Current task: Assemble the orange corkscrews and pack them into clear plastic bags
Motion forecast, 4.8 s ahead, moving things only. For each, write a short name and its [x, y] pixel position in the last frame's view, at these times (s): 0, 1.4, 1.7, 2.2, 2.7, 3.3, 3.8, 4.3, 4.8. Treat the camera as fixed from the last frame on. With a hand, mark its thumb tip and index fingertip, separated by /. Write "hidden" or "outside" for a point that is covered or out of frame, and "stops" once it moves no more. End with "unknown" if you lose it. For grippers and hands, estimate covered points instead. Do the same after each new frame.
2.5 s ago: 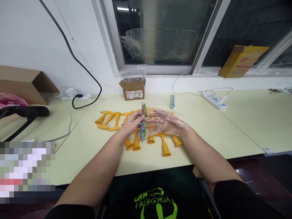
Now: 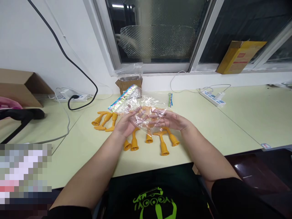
clear plastic bag with colorful header: [139, 111] [126, 110] [125, 110] [129, 109] [134, 109] [136, 109] [131, 110] stops
orange T-handle corkscrew: [173, 138] [169, 112] [153, 110] [145, 113] [140, 117] [126, 108] [123, 110] stops
orange T-handle corkscrew: [163, 144] [163, 144] [163, 144] [163, 144] [163, 144] [163, 144] [164, 146] [168, 146] [163, 113]
right hand: [169, 115]/[151, 113] [175, 107]/[173, 104] [164, 111]/[163, 108] [156, 115]/[154, 112] [149, 120]/[150, 114] [153, 122]/[148, 116] [162, 141]/[162, 134] [162, 142]/[162, 137] [167, 108]/[166, 106]

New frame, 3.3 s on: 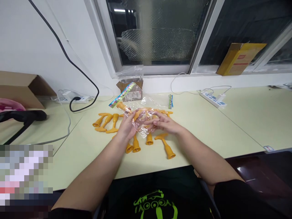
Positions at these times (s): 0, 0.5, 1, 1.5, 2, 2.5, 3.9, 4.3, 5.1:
clear plastic bag with colorful header: [137, 111] [132, 112] [130, 112] [130, 112] [129, 110] [133, 108] [139, 110] [135, 112] [134, 115]
orange T-handle corkscrew: [127, 110] [124, 112] [123, 112] [123, 114] [126, 115] [130, 114] [135, 115] [127, 114] hidden
orange T-handle corkscrew: [167, 147] [164, 148] [169, 148] [163, 114] [151, 111] [149, 109] [142, 111] [134, 111] hidden
orange T-handle corkscrew: [168, 114] [168, 114] [168, 114] [168, 114] [168, 114] [168, 114] [168, 114] [171, 114] [174, 113]
left hand: [136, 112]/[132, 109] [128, 110]/[129, 112] [125, 110]/[127, 113] [122, 109]/[125, 109] [121, 109]/[130, 108] [130, 109]/[138, 109] [145, 117]/[146, 113] [135, 111]/[138, 110] [129, 110]/[138, 109]
right hand: [154, 124]/[149, 118] [162, 142]/[162, 136] [163, 143]/[163, 138] [167, 109]/[166, 108] [159, 116]/[160, 114] [156, 113]/[156, 110] [152, 117]/[152, 115] [160, 115]/[155, 111] [172, 113]/[173, 106]

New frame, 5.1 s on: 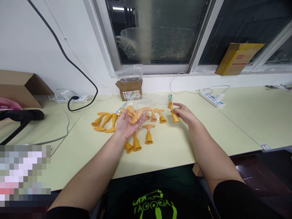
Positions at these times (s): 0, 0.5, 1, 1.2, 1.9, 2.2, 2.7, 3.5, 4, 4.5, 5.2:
clear plastic bag with colorful header: [134, 115] [134, 114] [135, 111] [137, 111] [140, 112] [137, 112] [133, 112] [130, 111] [133, 111] [138, 112] [141, 113]
orange T-handle corkscrew: [173, 113] [159, 112] [146, 113] [146, 111] [144, 108] hidden hidden hidden hidden hidden hidden
orange T-handle corkscrew: [149, 134] [149, 134] [149, 134] [149, 134] [149, 134] [149, 134] [149, 139] [157, 112] [151, 108] stops
left hand: [128, 110]/[137, 109] [130, 111]/[136, 108] [132, 111]/[141, 109] [136, 112]/[145, 110] [142, 115]/[147, 112] [133, 111]/[138, 108] [128, 110]/[135, 107] [127, 110]/[134, 107] [129, 110]/[135, 108] [136, 111]/[141, 109] [140, 113]/[143, 109]
right hand: [172, 113]/[172, 105] [162, 112]/[166, 107] [156, 114]/[157, 112] [153, 115]/[158, 112] [153, 116]/[150, 114] [157, 119]/[155, 121] [154, 134]/[147, 135] [165, 112]/[164, 111] [159, 112]/[159, 110] [155, 113]/[154, 107] [159, 114]/[157, 107]

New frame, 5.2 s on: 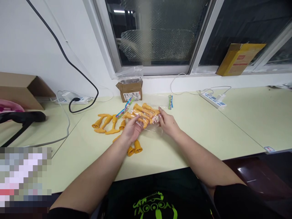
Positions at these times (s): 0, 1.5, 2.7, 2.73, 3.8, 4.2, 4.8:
clear plastic bag with colorful header: [141, 114] [135, 113] [134, 115] [134, 115] [128, 112] [132, 112] [137, 114]
orange T-handle corkscrew: [160, 116] [160, 116] [159, 114] [158, 114] [147, 115] stops
left hand: [140, 115]/[143, 110] [127, 111]/[132, 106] [128, 111]/[136, 107] [128, 111]/[136, 107] [130, 111]/[133, 109] [136, 113]/[138, 109] [143, 115]/[143, 112]
right hand: [159, 116]/[157, 108] [167, 110]/[165, 109] [163, 111]/[169, 110] [163, 111]/[170, 110] [156, 118]/[158, 114] [151, 123]/[150, 118] [153, 117]/[154, 113]

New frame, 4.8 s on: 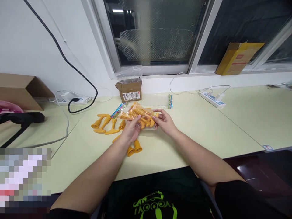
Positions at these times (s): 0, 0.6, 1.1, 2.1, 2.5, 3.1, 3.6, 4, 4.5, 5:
clear plastic bag with colorful header: [137, 114] [136, 116] [136, 117] [145, 117] [145, 117] [154, 119] [152, 122] [152, 122] [152, 122] [151, 126]
orange T-handle corkscrew: [145, 116] [144, 118] [146, 115] [154, 107] [154, 108] [154, 116] [153, 118] [153, 119] hidden hidden
right hand: [152, 117]/[153, 113] [151, 118]/[156, 114] [150, 122]/[148, 122] [168, 102]/[165, 101] [163, 106]/[165, 104] [163, 107]/[163, 106] [164, 120]/[157, 114] [166, 118]/[161, 118] [161, 115]/[159, 116] [163, 115]/[166, 116]

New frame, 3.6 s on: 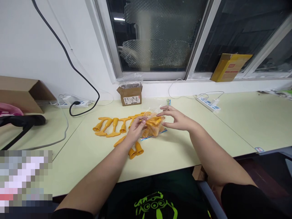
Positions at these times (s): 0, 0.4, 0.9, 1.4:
left hand: [146, 121]/[147, 121] [141, 118]/[142, 120] [147, 122]/[146, 119] [140, 118]/[142, 118]
right hand: [164, 123]/[157, 118] [166, 121]/[161, 121] [161, 118]/[159, 120] [163, 119]/[166, 120]

